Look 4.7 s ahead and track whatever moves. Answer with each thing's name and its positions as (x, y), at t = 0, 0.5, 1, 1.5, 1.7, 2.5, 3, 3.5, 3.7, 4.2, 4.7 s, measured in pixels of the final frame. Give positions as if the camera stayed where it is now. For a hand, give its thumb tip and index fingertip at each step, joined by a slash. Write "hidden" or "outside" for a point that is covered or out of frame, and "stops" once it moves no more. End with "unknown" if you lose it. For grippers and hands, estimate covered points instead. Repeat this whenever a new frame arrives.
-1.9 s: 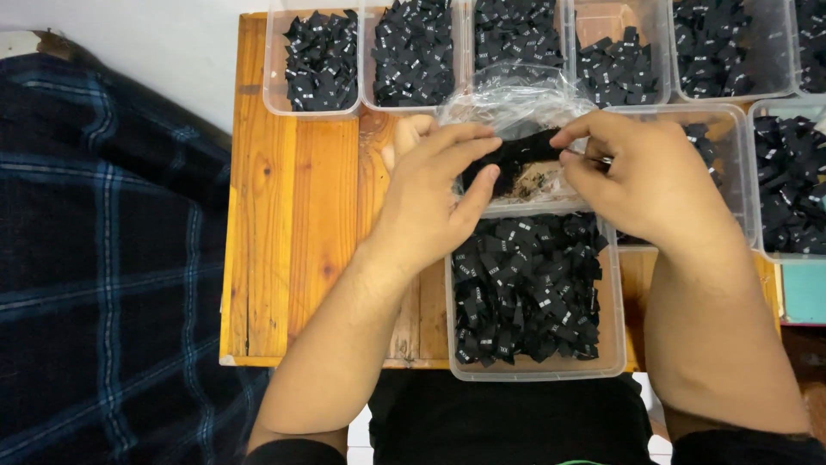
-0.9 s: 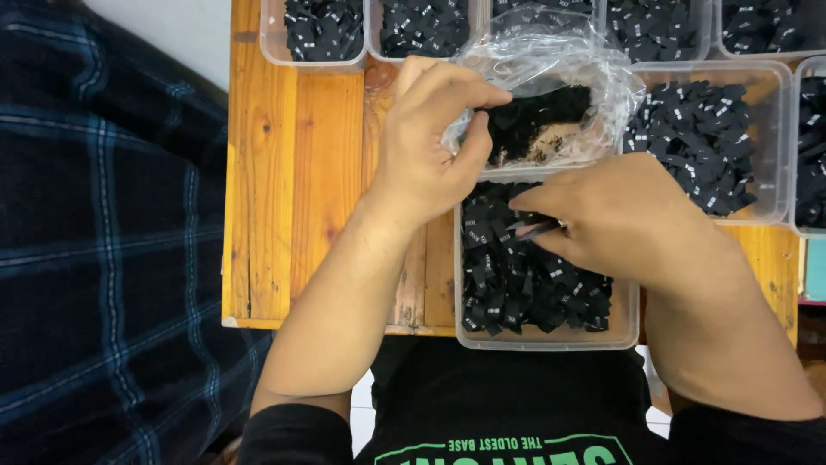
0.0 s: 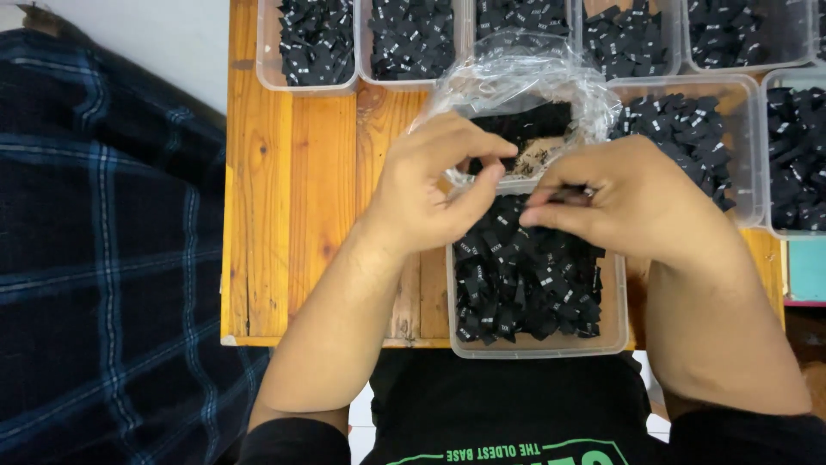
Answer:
black thread snips: (572, 195) (600, 163) (583, 184) (595, 186) (588, 187) (617, 158) (587, 173) (607, 161) (604, 159) (569, 147) (559, 168)
small black fabric label: (527, 207) (525, 173) (525, 191) (512, 173) (511, 173) (538, 186) (523, 173) (529, 169) (526, 165) (506, 149) (494, 146)
left hand: (500, 162)/(512, 155) (523, 180)/(533, 164) (520, 186)/(525, 183) (506, 165)/(509, 145) (502, 161)/(519, 145) (515, 195)/(526, 191) (521, 176)/(533, 154) (532, 182)/(530, 156) (520, 173)/(523, 158) (500, 155)/(508, 142) (488, 152)/(494, 149)
right hand: (526, 221)/(533, 217) (535, 180)/(543, 182) (531, 206)/(530, 210) (540, 214)/(557, 224) (541, 224)/(549, 220) (566, 178)/(550, 172) (535, 179)/(533, 178) (543, 160)/(542, 165) (542, 157)/(541, 162) (558, 155)/(534, 129) (529, 179)/(531, 146)

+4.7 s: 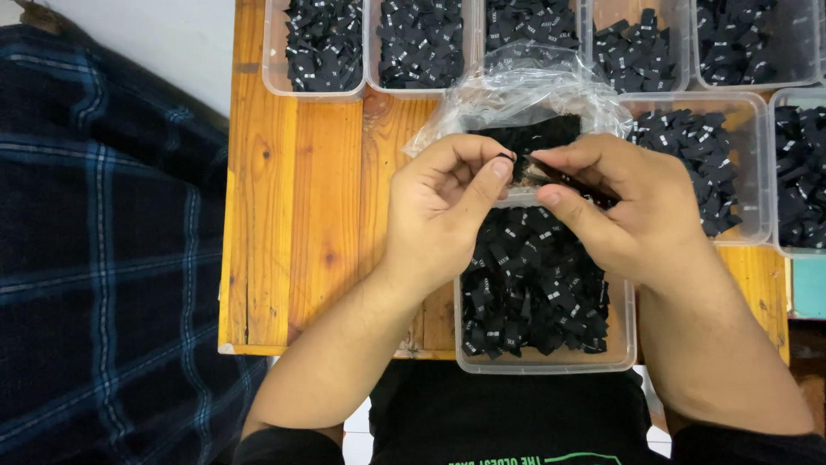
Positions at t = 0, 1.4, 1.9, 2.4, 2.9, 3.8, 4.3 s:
small black fabric label: (510, 159) (514, 169) (513, 172) stops
left hand: (505, 165)/(510, 162) (506, 174)/(512, 173) (511, 177)/(514, 175) stops

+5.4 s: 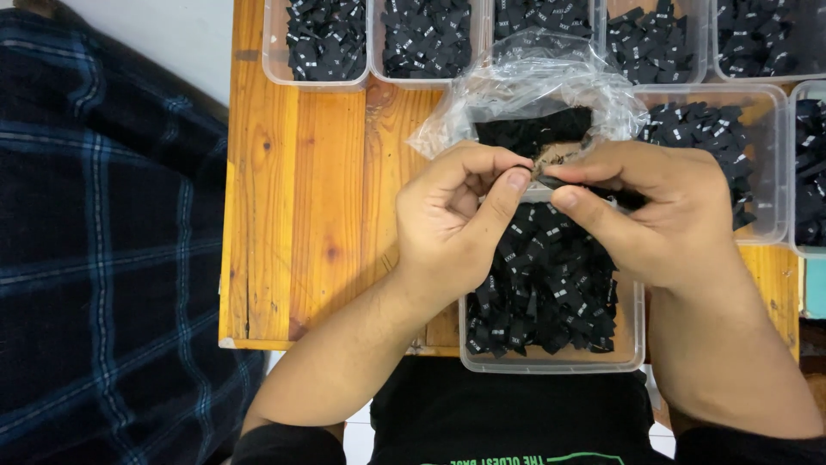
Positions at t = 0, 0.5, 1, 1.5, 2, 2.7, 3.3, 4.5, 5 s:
black thread snips: (592, 190) (588, 187) (588, 186) (595, 182) (625, 184) (612, 186) (616, 168) (644, 152) (656, 148)
small black fabric label: (525, 169) (526, 172) (527, 171) (526, 168) (537, 183) (553, 203) (544, 190) (566, 173) (576, 168)
left hand: (521, 174)/(526, 168) (521, 176)/(525, 173) (523, 177)/(526, 174) (521, 174)/(527, 165) (523, 187)/(528, 178) (535, 197)/(550, 205) (492, 341)/(487, 363) unknown
right hand: (556, 194)/(561, 174) (552, 191)/(558, 168) (548, 189)/(555, 166) (560, 183)/(566, 167) (568, 196)/(565, 185) (566, 200)/(570, 205) (577, 181)/(578, 186) (593, 169)/(596, 172) (604, 167)/(600, 173)

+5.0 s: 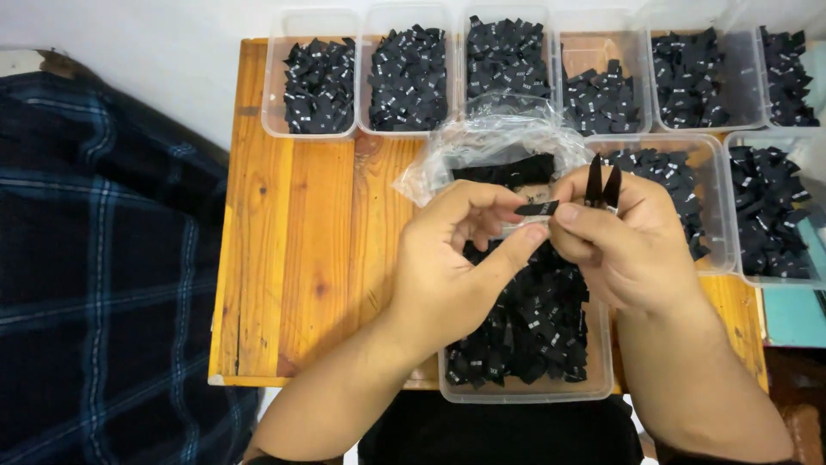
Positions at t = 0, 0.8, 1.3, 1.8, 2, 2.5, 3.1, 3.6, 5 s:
black thread snips: (601, 191) (593, 222) (590, 233) (594, 220) (598, 219) (606, 210) (590, 213) (592, 210) (557, 226)
small black fabric label: (537, 208) (510, 220) (511, 210) (528, 224) (529, 226) (526, 223) (518, 214) (521, 217) (511, 225)
left hand: (535, 230)/(522, 207) (508, 220)/(492, 216) (508, 218)/(509, 206) (525, 233)/(526, 218) (534, 241)/(527, 217) (527, 230)/(527, 214) (515, 222)/(514, 208) (517, 224)/(517, 210) (514, 232)/(513, 220)
right hand: (560, 207)/(558, 212) (542, 225)/(535, 220) (532, 231)/(527, 226) (541, 224)/(540, 218) (544, 222)/(543, 222) (546, 214)/(546, 214) (543, 219)/(537, 216) (536, 221)/(541, 223) (535, 238)/(535, 205)

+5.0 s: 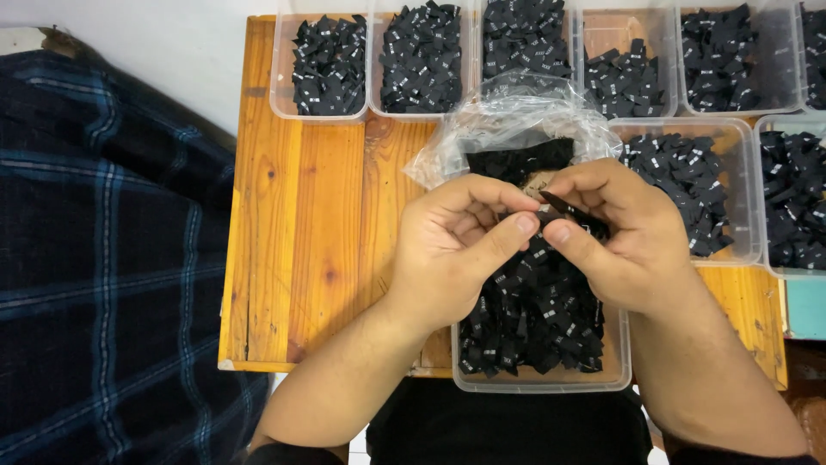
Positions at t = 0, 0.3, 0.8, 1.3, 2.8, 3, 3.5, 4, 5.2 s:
left hand: (532, 221)/(531, 208) (525, 217)/(523, 204) (517, 209)/(515, 200) (520, 212)/(523, 194) (529, 227)/(533, 207) (530, 228)/(534, 208) (529, 227)/(534, 206) (520, 216)/(524, 211) (517, 210)/(521, 208)

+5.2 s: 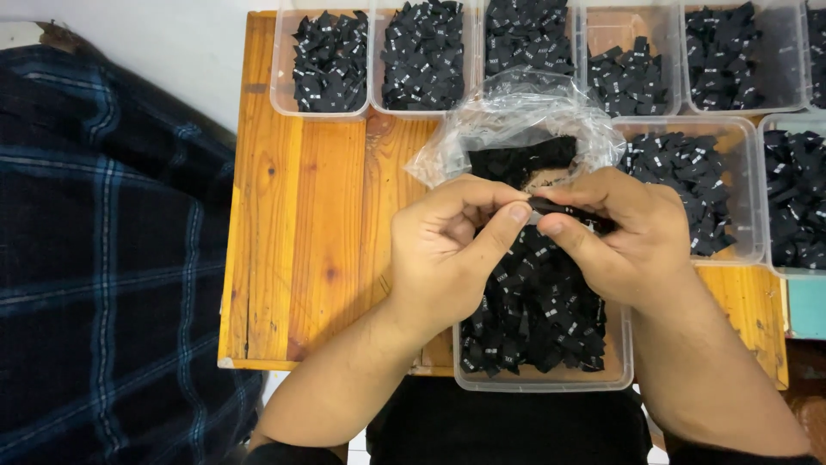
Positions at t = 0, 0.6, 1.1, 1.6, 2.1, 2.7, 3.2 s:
black thread snips: (573, 214) (561, 205) (560, 200) (559, 201) (559, 198) (569, 192) (606, 186)
small black fabric label: (527, 201) (524, 189) (525, 187) (522, 187) (521, 186) (513, 176) (527, 180)
left hand: (522, 207)/(526, 205) (516, 194)/(520, 187) (516, 192)/(523, 191) (513, 192)/(519, 198) (512, 191)/(518, 195) (498, 180)/(509, 162) (519, 194)/(525, 166)
right hand: (545, 225)/(552, 196) (539, 205)/(537, 194) (538, 198)/(537, 195) (538, 198)/(537, 200) (537, 195)/(540, 202) (540, 194)/(552, 165) (560, 186)/(561, 175)

